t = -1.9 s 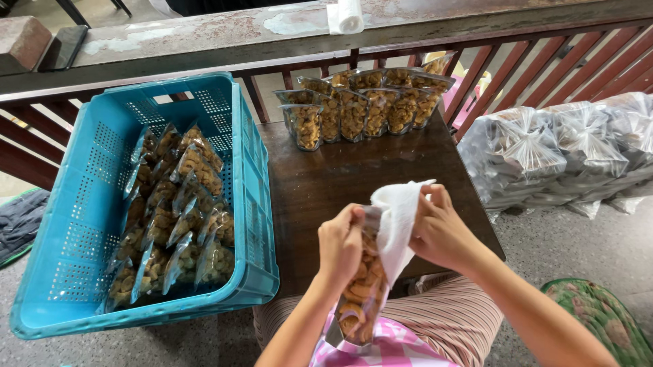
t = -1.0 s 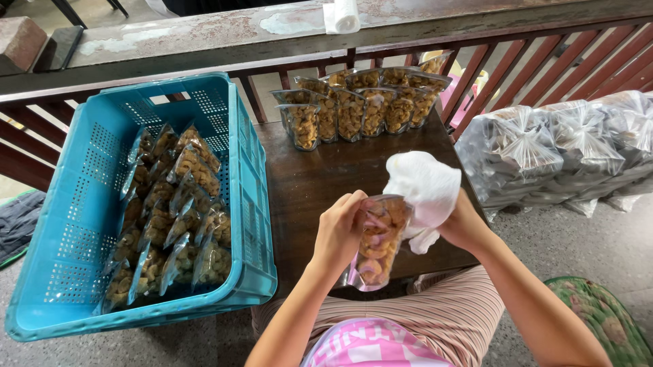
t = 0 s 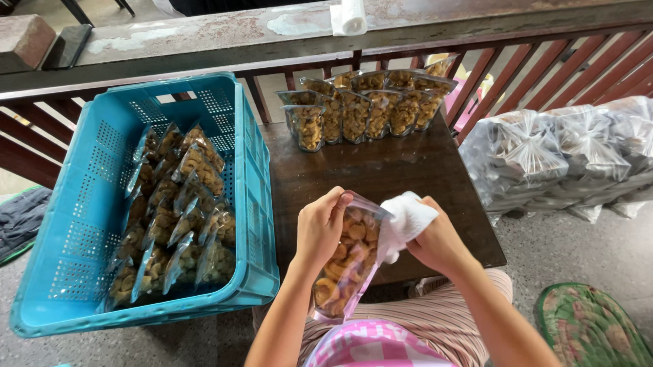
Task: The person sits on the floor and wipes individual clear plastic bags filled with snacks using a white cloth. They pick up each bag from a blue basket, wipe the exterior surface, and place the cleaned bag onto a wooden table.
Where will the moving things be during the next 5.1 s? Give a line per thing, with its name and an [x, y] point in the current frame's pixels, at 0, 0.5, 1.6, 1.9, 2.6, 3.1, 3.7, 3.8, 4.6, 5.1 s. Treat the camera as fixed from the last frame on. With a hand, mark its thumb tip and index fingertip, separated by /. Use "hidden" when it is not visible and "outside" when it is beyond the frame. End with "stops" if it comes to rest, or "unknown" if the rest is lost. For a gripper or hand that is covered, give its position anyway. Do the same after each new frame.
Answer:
white cloth: [404, 221] [394, 224] [364, 190] [363, 228] [374, 245] [362, 237] [399, 233] [414, 226] [420, 197] [422, 190]
clear snack bag with foil back: [347, 259] [362, 239] [353, 224] [325, 194] [343, 190] [359, 188] [414, 167] [433, 158] [429, 115] [422, 116]
left hand: [351, 196]/[350, 199] [335, 172]/[324, 171] [327, 215]/[345, 185] [310, 191]/[320, 178] [315, 171]/[345, 165] [325, 188]/[362, 173] [420, 144]/[416, 134] [443, 136]/[440, 133] [428, 110]/[423, 102] [433, 146]/[432, 146]
right hand: [400, 234]/[392, 217] [393, 220]/[371, 213] [357, 218]/[357, 200] [345, 247]/[348, 219] [387, 225]/[389, 211] [361, 234]/[362, 196] [420, 217]/[422, 200] [439, 191]/[449, 173] [447, 142]/[441, 133] [433, 161]/[413, 162]

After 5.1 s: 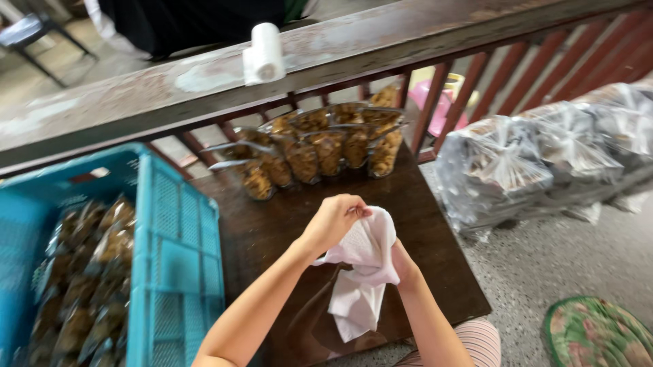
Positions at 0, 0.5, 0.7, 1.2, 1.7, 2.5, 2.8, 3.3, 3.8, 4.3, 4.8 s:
white cloth: [363, 263] [275, 281] [238, 285] [179, 302] [181, 321] outside [375, 352] [330, 335] [319, 359] outside [329, 336]
clear snack bag with foil back: [129, 325] [129, 325] [129, 325] [107, 328] outside outside outside outside outside outside outside
left hand: [365, 213]/[366, 212] [189, 198]/[180, 191] [97, 231]/[93, 230] [115, 294]/[111, 286] outside [294, 316]/[296, 324] [306, 312]/[299, 328] [289, 334]/[300, 319] [283, 322]/[303, 321] [283, 318]/[295, 322] [275, 335]/[274, 334]
right hand: [377, 221]/[356, 222] [254, 261]/[245, 254] [195, 280]/[197, 267] [133, 286]/[141, 271] [154, 319]/[159, 302] outside/[321, 348] outside/[332, 339] [313, 345]/[303, 326] [336, 346]/[311, 325] [332, 348]/[314, 332] [337, 335]/[348, 319]

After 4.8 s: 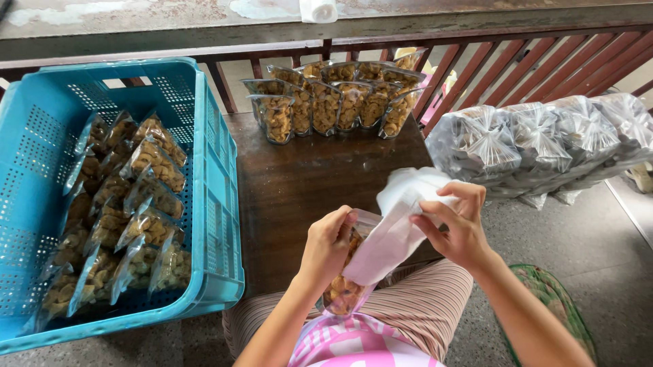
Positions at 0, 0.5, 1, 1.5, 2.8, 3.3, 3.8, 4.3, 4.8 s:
white cloth: [400, 219] [371, 244] [396, 210] [390, 220] [344, 190] [349, 204] [359, 213] [386, 226] [353, 247]
clear snack bag with foil back: [349, 270] [349, 277] [343, 255] [346, 257] [353, 211] [338, 192] [330, 189] [333, 198] [335, 194]
left hand: [354, 218]/[353, 218] [362, 223]/[370, 213] [340, 200]/[337, 204] [334, 199]/[333, 202] [348, 208]/[354, 185] [312, 209]/[337, 180] [326, 203]/[322, 183] [278, 189]/[304, 177] [292, 181]/[322, 169]
right hand: [407, 219]/[419, 205] [374, 230]/[378, 213] [395, 238]/[395, 221] [396, 237]/[396, 220] [341, 211]/[354, 169] [338, 217]/[364, 179] [336, 227]/[364, 184] [387, 237]/[368, 224] [339, 299]/[344, 255]

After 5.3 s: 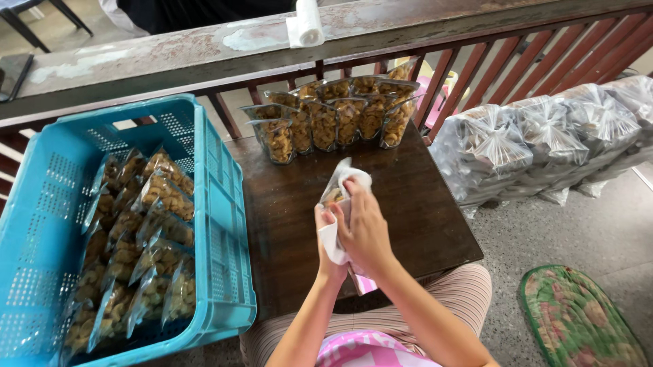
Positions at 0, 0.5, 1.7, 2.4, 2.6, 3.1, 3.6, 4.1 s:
white cloth: [342, 214] [373, 225] [385, 192] [376, 190] [365, 195] [300, 210] [242, 221] [266, 219]
clear snack bag with foil back: [342, 209] [370, 193] [378, 130] [369, 131] stops
clear snack bag with foil back: [180, 294] [180, 294] [180, 294] [180, 294] [180, 294] [165, 279] [152, 265] [87, 203]
left hand: [324, 214]/[339, 199] [369, 188]/[363, 177] [388, 125]/[370, 116] [378, 168]/[377, 164] [363, 184]/[370, 172] [196, 166]/[193, 167] [190, 243]/[177, 244] [110, 200]/[97, 201]
right hand: [334, 207]/[348, 181] [377, 209]/[390, 183] [408, 166]/[399, 170] [381, 198]/[390, 193] [358, 209]/[356, 182] [299, 213]/[288, 183] [211, 217]/[219, 196] [242, 234]/[239, 192]

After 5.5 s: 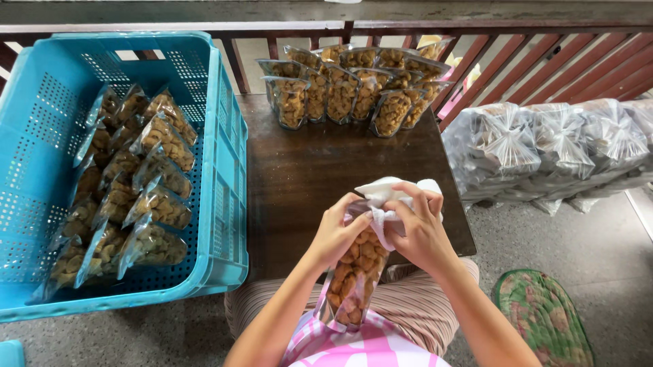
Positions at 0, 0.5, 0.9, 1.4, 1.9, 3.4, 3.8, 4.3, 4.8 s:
white cloth: [390, 202] [377, 199] [386, 208] [410, 210] [386, 219] [406, 200] [370, 183] [387, 193] [378, 199]
clear snack bag with foil back: [355, 270] [361, 271] [360, 274] [363, 270] [363, 271] [386, 199] [378, 216] [369, 199] [351, 179]
left hand: [369, 213]/[368, 207] [368, 203]/[379, 208] [369, 204]/[382, 210] [367, 208]/[373, 207] [367, 217]/[373, 207] [391, 196]/[376, 175] [336, 201]/[374, 181] [336, 212]/[360, 179] [327, 190]/[350, 172]
right hand: [383, 228]/[384, 210] [388, 230]/[378, 212] [383, 239]/[368, 221] [409, 231]/[412, 221] [387, 222]/[380, 207] [393, 211]/[391, 194] [360, 214]/[370, 176] [359, 215]/[407, 178] [359, 233]/[392, 193]

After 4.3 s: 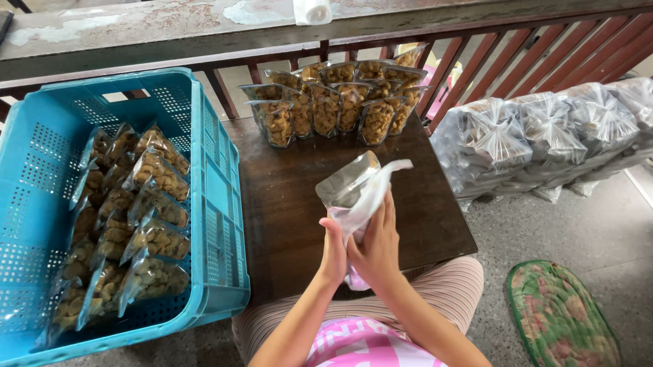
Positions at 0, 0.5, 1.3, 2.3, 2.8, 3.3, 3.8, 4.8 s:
white cloth: [367, 201] [361, 208] [365, 190] [359, 172] [397, 238] [378, 208] [367, 226] [350, 231]
clear snack bag with foil back: [351, 209] [332, 192] [356, 240] [351, 225] [333, 204] [328, 193] [330, 199] [347, 165]
left hand: [320, 224]/[343, 190] [309, 205]/[333, 185] [337, 238]/[366, 197] [331, 190]/[344, 182] [296, 191]/[329, 182] [299, 193]/[320, 185] [300, 183]/[309, 171] [334, 147]/[337, 149]
right hand: [344, 225]/[383, 185] [347, 243]/[374, 201] [361, 198]/[347, 187] [354, 222]/[375, 183] [393, 245]/[377, 224] [339, 248]/[340, 232] [350, 269]/[352, 243] [359, 206]/[359, 198]

